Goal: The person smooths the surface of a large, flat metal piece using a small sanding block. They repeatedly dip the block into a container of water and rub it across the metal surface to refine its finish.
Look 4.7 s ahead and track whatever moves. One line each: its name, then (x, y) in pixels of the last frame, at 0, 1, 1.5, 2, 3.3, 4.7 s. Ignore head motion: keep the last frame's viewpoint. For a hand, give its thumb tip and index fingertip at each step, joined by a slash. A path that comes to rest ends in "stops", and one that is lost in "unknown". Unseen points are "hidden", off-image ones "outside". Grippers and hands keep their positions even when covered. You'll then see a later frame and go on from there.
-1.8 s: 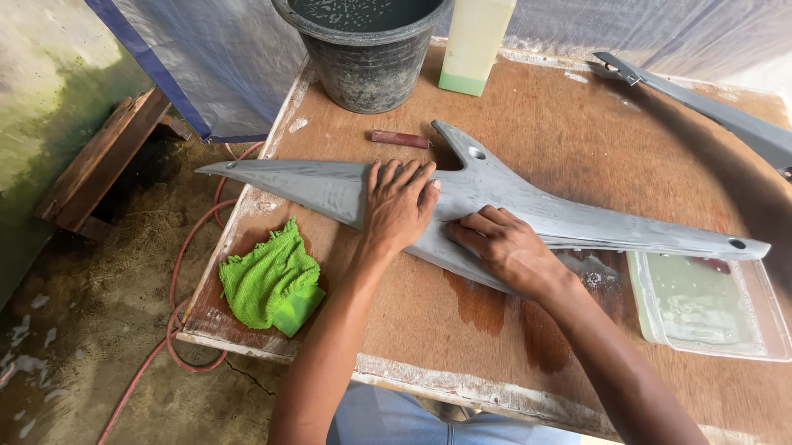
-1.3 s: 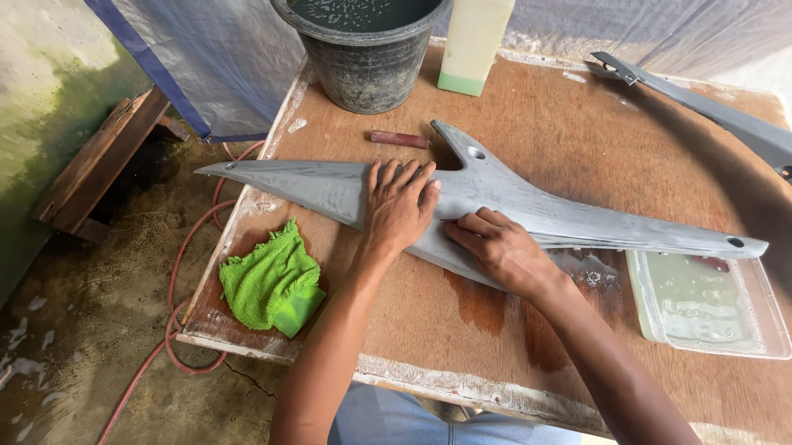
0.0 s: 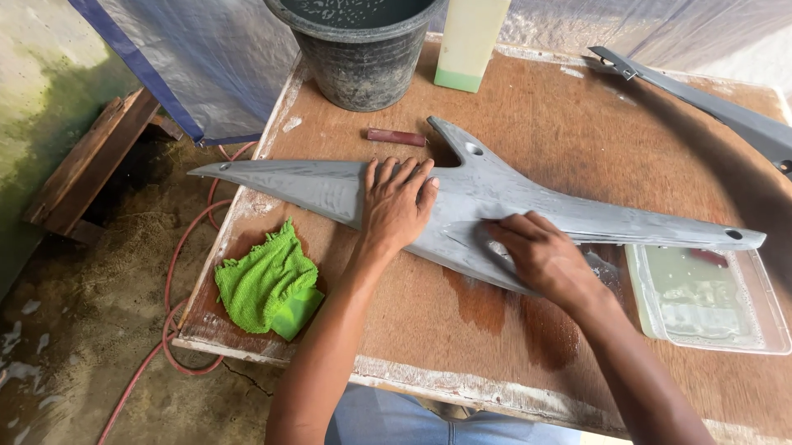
right hand: (487, 243)/(485, 236) (482, 243)/(469, 242) (481, 245)/(468, 241) (483, 245)/(468, 239) (454, 237)/(443, 234) (465, 242)/(452, 239)

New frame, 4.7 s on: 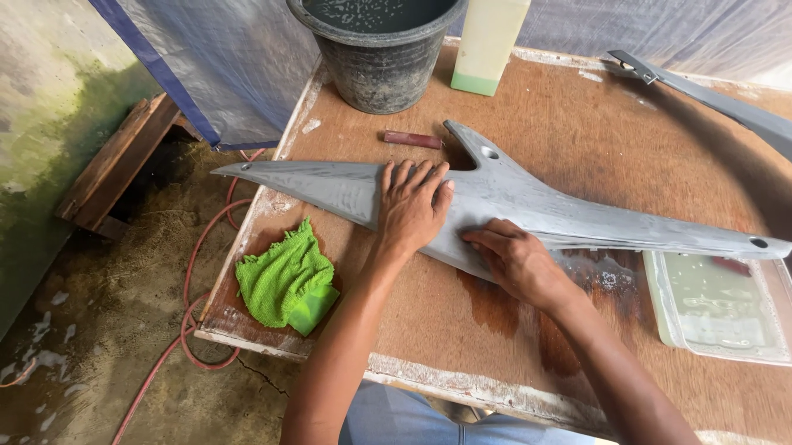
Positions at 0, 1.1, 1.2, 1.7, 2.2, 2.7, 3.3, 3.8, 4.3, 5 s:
large gray pointed fairing panel: (488, 200) (486, 203) (485, 202) (485, 203) (484, 201) (484, 202) (488, 199) (488, 190) (500, 187) (501, 187)
small dark red sanding block: hidden hidden hidden hidden hidden hidden hidden hidden (669, 261) (578, 237)
left hand: (448, 185)/(444, 163) (446, 183)/(443, 165) (445, 182)/(443, 163) (446, 184)/(442, 166) (445, 184)/(441, 165) (446, 183)/(442, 164) (446, 186)/(442, 163) (465, 188)/(427, 177) (482, 184)/(435, 184) (491, 202)/(435, 179)
right hand: (480, 246)/(466, 242) (489, 246)/(476, 242) (472, 241)/(460, 239) (490, 255)/(472, 252) (509, 261)/(493, 259) (507, 270)/(495, 269) (517, 276)/(505, 273) (509, 273)/(497, 260) (673, 272)/(664, 262) (591, 244)/(578, 238)

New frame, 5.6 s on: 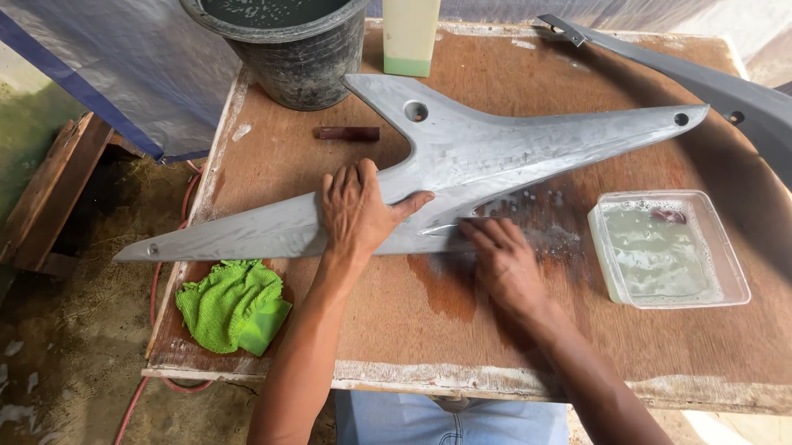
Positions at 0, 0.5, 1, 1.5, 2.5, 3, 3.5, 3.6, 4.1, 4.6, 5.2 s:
small dark red sanding block: (471, 221) (452, 223) (455, 221) (445, 221) (441, 223) (437, 223) (439, 220) (454, 219) (457, 222) (458, 227) (473, 225)
right hand: (479, 241)/(458, 230) (462, 244)/(442, 227) (463, 242)/(444, 227) (451, 249)/(430, 231) (449, 253)/(426, 232) (444, 250)/(422, 232) (450, 247)/(423, 230) (469, 245)/(444, 228) (468, 246)/(443, 230) (468, 250)/(443, 233) (475, 247)/(454, 233)

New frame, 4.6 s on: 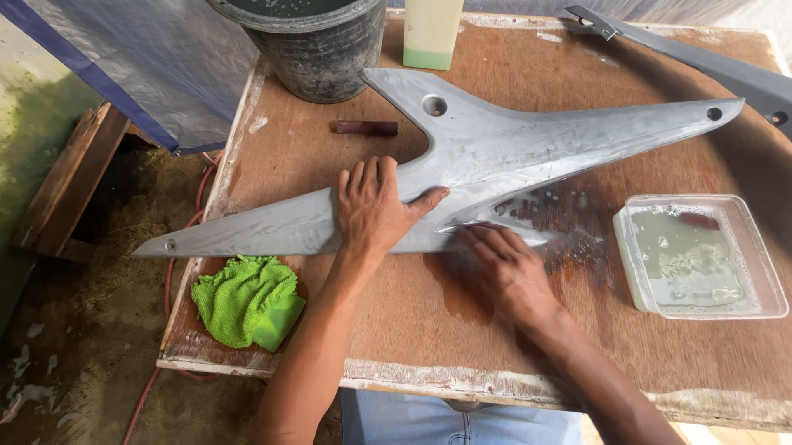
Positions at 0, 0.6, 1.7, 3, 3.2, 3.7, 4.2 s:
small dark red sanding block: (475, 226) (491, 225) (502, 222) (521, 233) (496, 227) (515, 228) (514, 227)
right hand: (485, 250)/(459, 233) (492, 248)/(470, 233) (503, 252)/(489, 229) (525, 258)/(524, 246) (490, 248)/(482, 239) (516, 250)/(500, 236) (519, 246)/(503, 234)

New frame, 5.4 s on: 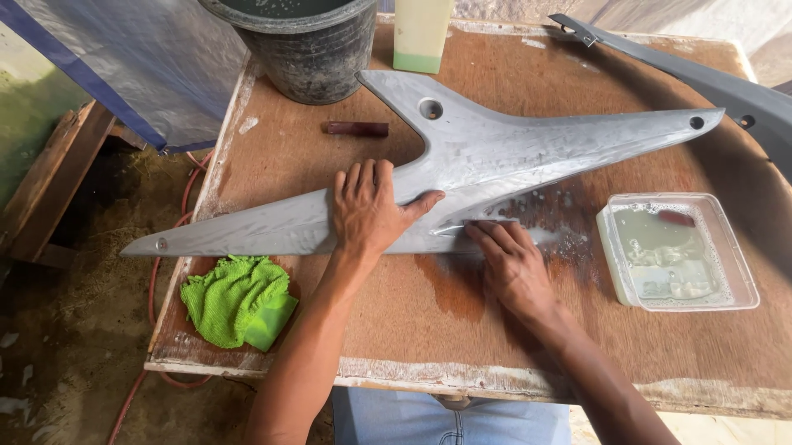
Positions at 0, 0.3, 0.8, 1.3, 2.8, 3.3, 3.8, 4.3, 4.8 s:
small dark red sanding block: (480, 224) (520, 232) (519, 232) (530, 233) (511, 231) (533, 233) (506, 228) (490, 223) (483, 225)
right hand: (486, 244)/(467, 230) (523, 255)/(510, 240) (524, 254)/(508, 238) (533, 257)/(518, 241) (511, 253)/(497, 237) (540, 256)/(524, 239) (508, 252)/(492, 236) (497, 246)/(477, 229) (489, 249)/(469, 231)

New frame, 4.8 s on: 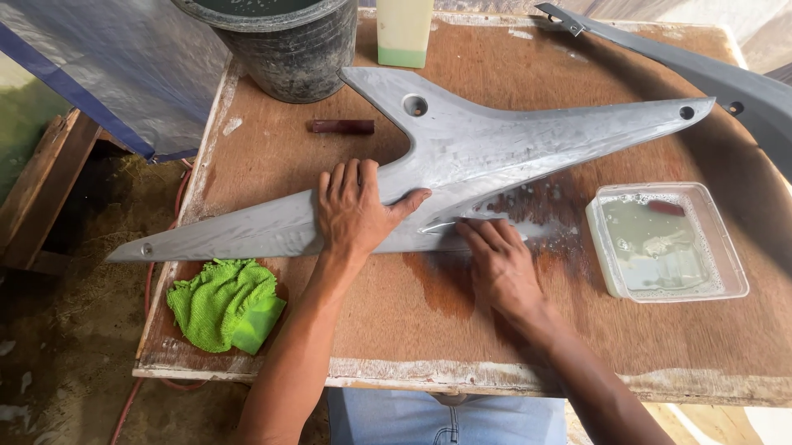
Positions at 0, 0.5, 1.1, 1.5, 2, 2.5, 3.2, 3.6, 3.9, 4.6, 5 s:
large gray pointed fairing panel: (439, 171) (440, 170) (439, 170) (440, 170) (439, 170) (439, 172) (440, 171) (441, 171) (443, 171) (445, 160) (451, 159)
small dark red sanding block: (470, 221) (490, 224) (490, 222) (517, 230) (486, 227) (469, 222) (470, 223) (488, 226) (493, 220) (473, 208) (485, 194)
right hand: (477, 246)/(457, 227) (491, 246)/(477, 232) (492, 243)/(475, 229) (520, 250)/(504, 234) (491, 251)/(469, 235) (476, 250)/(455, 230) (474, 246)/(455, 229) (488, 249)/(474, 234) (497, 245)/(482, 228) (486, 228)/(462, 213) (493, 218)/(473, 202)

